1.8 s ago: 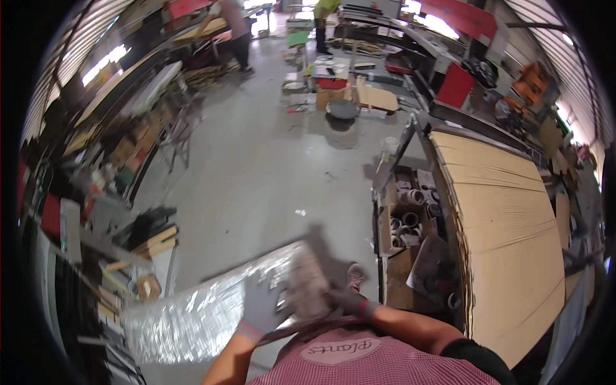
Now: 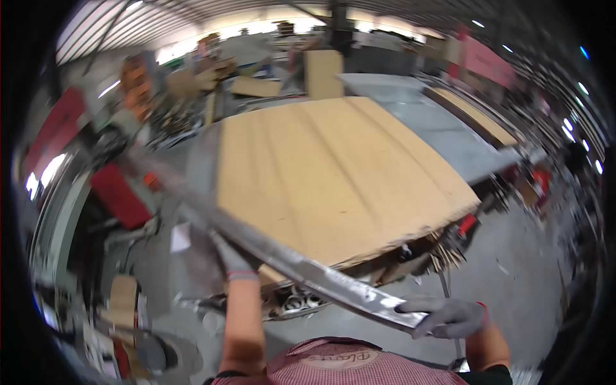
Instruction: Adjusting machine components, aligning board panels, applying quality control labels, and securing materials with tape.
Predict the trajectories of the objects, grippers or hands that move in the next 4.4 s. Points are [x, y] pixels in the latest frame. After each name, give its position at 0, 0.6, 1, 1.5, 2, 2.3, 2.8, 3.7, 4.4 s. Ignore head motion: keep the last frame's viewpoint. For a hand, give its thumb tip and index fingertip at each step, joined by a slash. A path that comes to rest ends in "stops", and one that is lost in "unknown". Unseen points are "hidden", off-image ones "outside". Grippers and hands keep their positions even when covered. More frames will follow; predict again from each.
long dark metal bar: [279, 255] [440, 170] [471, 167] [425, 155] [418, 131] stops
left hand: [207, 240]/[224, 219] [432, 214]/[430, 204] [432, 193]/[426, 178] [433, 189]/[423, 174] [367, 203]/[351, 186] [367, 204]/[351, 188] [383, 218]/[370, 202] [313, 245]/[305, 225] [310, 244]/[297, 226]
right hand: [434, 341]/[413, 332] [476, 215]/[474, 203] [490, 187]/[490, 183] [434, 157]/[435, 159] [395, 159]/[390, 145] [382, 138]/[375, 123] [360, 186]/[352, 172] [293, 193]/[284, 180] [304, 214]/[301, 209]

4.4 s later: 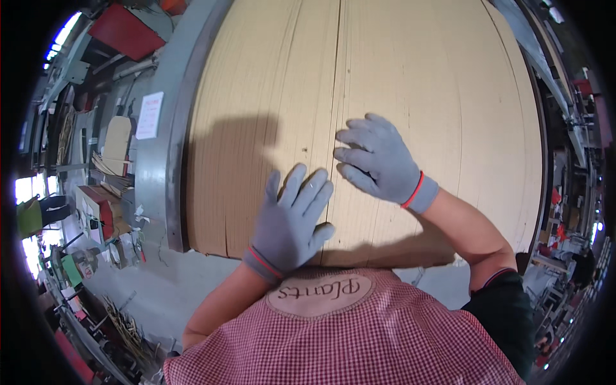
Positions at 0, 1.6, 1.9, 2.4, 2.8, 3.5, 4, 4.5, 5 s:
long dark metal bar: [185, 106] [227, 77] [234, 99] outside stops
left hand: [329, 228]/[323, 185] [214, 242]/[192, 189] [213, 290]/[197, 245] [141, 210]/[146, 206] [133, 147]/[137, 144] [156, 52]/[159, 54] outside outside outside
right hand: [346, 168]/[345, 153] [261, 184]/[284, 143] [277, 152]/[301, 120] [239, 102]/[257, 66] [321, 84]/[363, 102] outside outside outside [281, 8]/[282, 11]

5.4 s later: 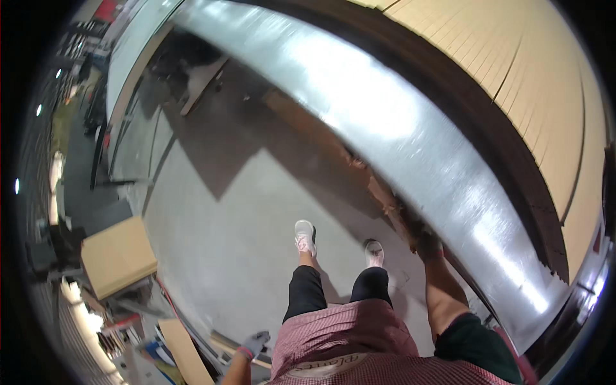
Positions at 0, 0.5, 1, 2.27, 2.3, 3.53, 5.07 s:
long dark metal bar: [395, 218] [362, 259] [298, 167] [279, 86] [285, 77] [349, 66] [262, 178]
left hand: [270, 336]/[271, 333] [326, 131]/[356, 137] [193, 102]/[243, 91] outside outside outside outside
right hand: [416, 231]/[413, 229] outside/[385, 377] [507, 369]/[510, 358] [543, 326]/[538, 320] [543, 329]/[536, 324] [570, 299]/[561, 299] [577, 286]/[568, 294]

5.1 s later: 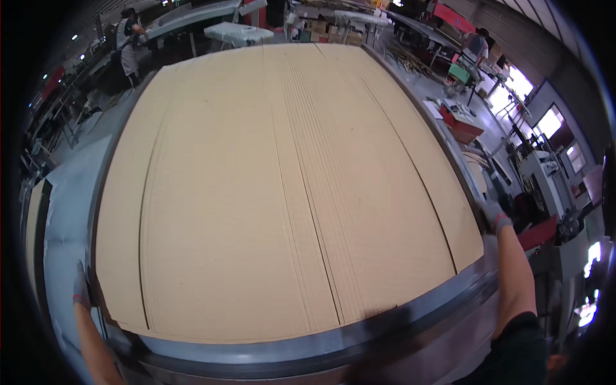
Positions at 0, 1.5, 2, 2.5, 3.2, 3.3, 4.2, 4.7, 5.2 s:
long dark metal bar: [298, 371] outside outside [310, 383] [286, 326] [280, 310] [261, 235] [297, 245] [296, 246]
left hand: [83, 258]/[93, 263] outside outside outside/[132, 382] [109, 313]/[114, 308] [106, 296]/[111, 292] [108, 219]/[112, 217] [100, 208]/[101, 210] [92, 209]/[97, 210]
right hand: [479, 200]/[479, 203] [519, 299]/[518, 295] [524, 297]/[519, 295] [522, 289]/[518, 286] [504, 237]/[500, 235] [497, 223]/[492, 222] [481, 168]/[478, 164] [477, 171]/[471, 174] [473, 187]/[471, 190]

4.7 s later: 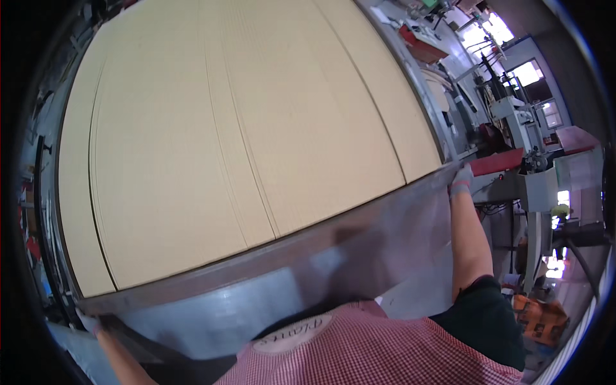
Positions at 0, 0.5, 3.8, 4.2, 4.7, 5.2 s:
long dark metal bar: [284, 252] [288, 267] [356, 320] [361, 306] [360, 257] hidden
left hand: [80, 302]/[79, 298] [81, 321]/[81, 312] [239, 369]/[241, 344] [321, 318]/[324, 305] [343, 262]/[347, 257] [387, 243]/[385, 246]
right hand: [468, 161]/[460, 160] [459, 169]/[455, 169] [459, 258]/[457, 255] [437, 284]/[431, 285] [460, 260]/[456, 259] [465, 178]/[459, 174]

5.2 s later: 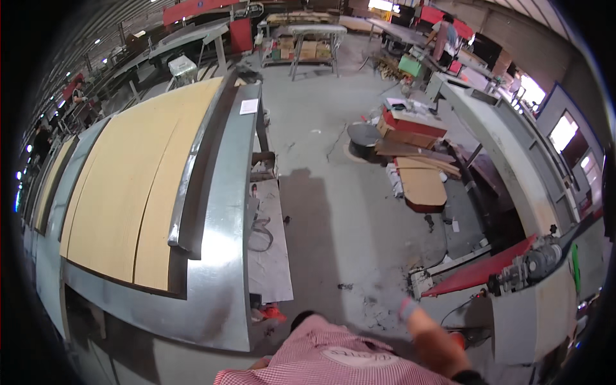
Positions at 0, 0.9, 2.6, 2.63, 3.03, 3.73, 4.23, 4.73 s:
bunch of white labels with red print: [249, 106] hidden [198, 68] [196, 69] [165, 90] [129, 107] [127, 113] [130, 114]
left hand: [272, 345]/[276, 348] [253, 117]/[247, 111] [194, 60]/[197, 63] [190, 60]/[193, 63] [146, 79]/[144, 81] [108, 132]/[106, 136] [118, 114]/[114, 117] [116, 119]/[111, 121]
right hand: [371, 299]/[373, 293] [348, 40]/[341, 49] [194, 62]/[192, 63] [191, 63]/[188, 65] [155, 84]/[155, 89] [122, 103]/[120, 109] [119, 113]/[121, 114] [121, 111]/[123, 113]

